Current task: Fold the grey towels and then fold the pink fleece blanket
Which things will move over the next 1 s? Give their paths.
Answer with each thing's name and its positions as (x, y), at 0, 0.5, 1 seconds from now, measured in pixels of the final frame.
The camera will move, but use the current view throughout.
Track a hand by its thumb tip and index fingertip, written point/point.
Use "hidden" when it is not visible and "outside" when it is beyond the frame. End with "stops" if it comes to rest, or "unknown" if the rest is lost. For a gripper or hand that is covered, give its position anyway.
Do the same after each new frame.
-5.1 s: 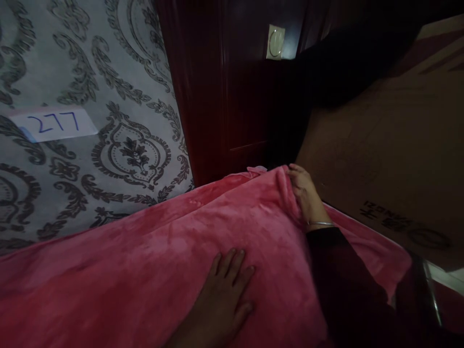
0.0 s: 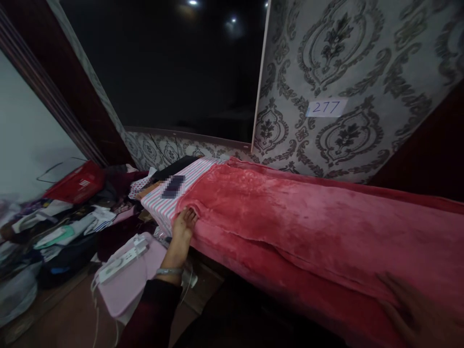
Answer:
left hand: (190, 209)/(186, 209) (216, 158)/(214, 158) (196, 196)/(195, 196)
right hand: (385, 301)/(388, 272) (386, 301)/(378, 269) (386, 296)/(377, 274)

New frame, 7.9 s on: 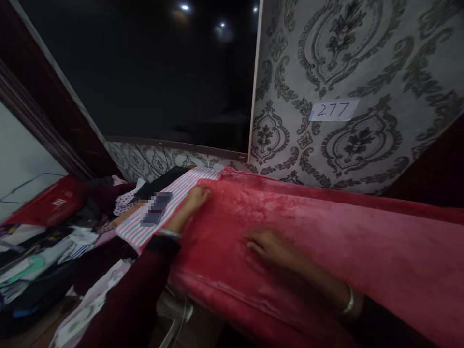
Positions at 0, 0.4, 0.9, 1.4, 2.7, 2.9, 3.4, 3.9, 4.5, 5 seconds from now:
pink fleece blanket: (326, 251) (331, 252) (323, 241) stops
left hand: (206, 191)/(208, 188) (213, 192)/(206, 184) (212, 192)/(207, 184) (216, 194)/(212, 187) (239, 261)/(243, 244) (256, 282)/(260, 263) (284, 276)/(300, 270) (297, 294)/(306, 290) (341, 274)/(346, 253) (328, 272)/(333, 254)
right hand: (251, 241)/(245, 244) (259, 194)/(254, 192) (250, 189)/(248, 187) (226, 204)/(224, 195) (338, 319)/(330, 285) (346, 319)/(337, 287) outside outside outside outside

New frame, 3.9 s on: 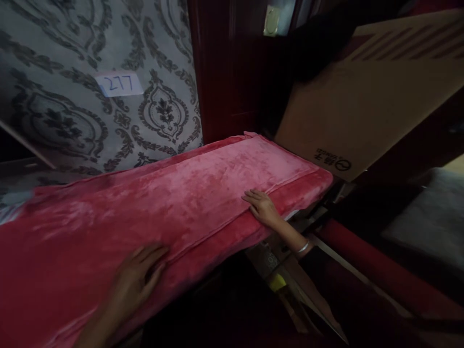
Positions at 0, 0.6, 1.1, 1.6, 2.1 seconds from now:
pink fleece blanket: (127, 227) (127, 227) (127, 227) (186, 189) (176, 196)
left hand: (159, 261)/(170, 250) (187, 217)/(189, 201) (185, 222)/(188, 207) (182, 224)/(187, 208) (183, 225)/(189, 207)
right hand: (250, 205)/(240, 198) (279, 177)/(278, 169) (292, 164)/(294, 158) (305, 163)/(305, 158) (290, 161)/(293, 156)

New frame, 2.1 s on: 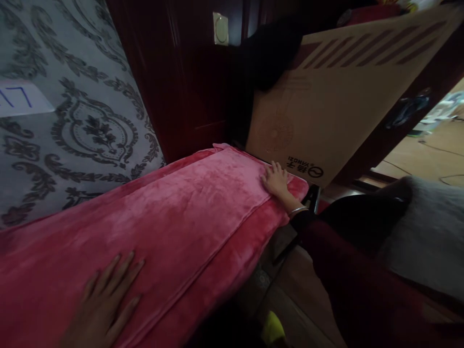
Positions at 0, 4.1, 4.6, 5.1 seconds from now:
pink fleece blanket: (120, 251) (141, 277) (165, 253) (180, 236)
left hand: (131, 297)/(142, 264) outside/(38, 333) (104, 322)/(120, 318) (108, 322)/(131, 304)

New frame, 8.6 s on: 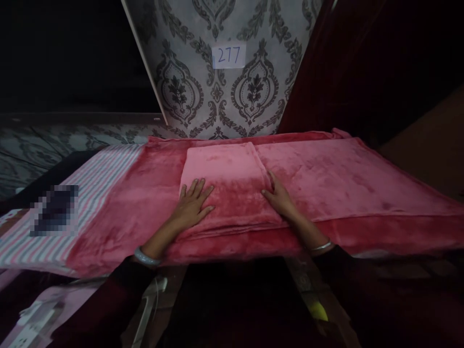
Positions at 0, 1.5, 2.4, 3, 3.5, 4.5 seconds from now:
pink fleece blanket: (297, 182) (287, 182) stops
left hand: (212, 206)/(213, 187) (214, 192)/(216, 179) (208, 166)/(200, 158) (218, 158)/(212, 152) (219, 162)/(211, 151) (195, 204)/(191, 189)
right hand: (262, 191)/(267, 169) (242, 179)/(239, 168) (239, 170)/(237, 160) (239, 162)/(237, 154) (239, 161)/(237, 153) (242, 186)/(239, 173)

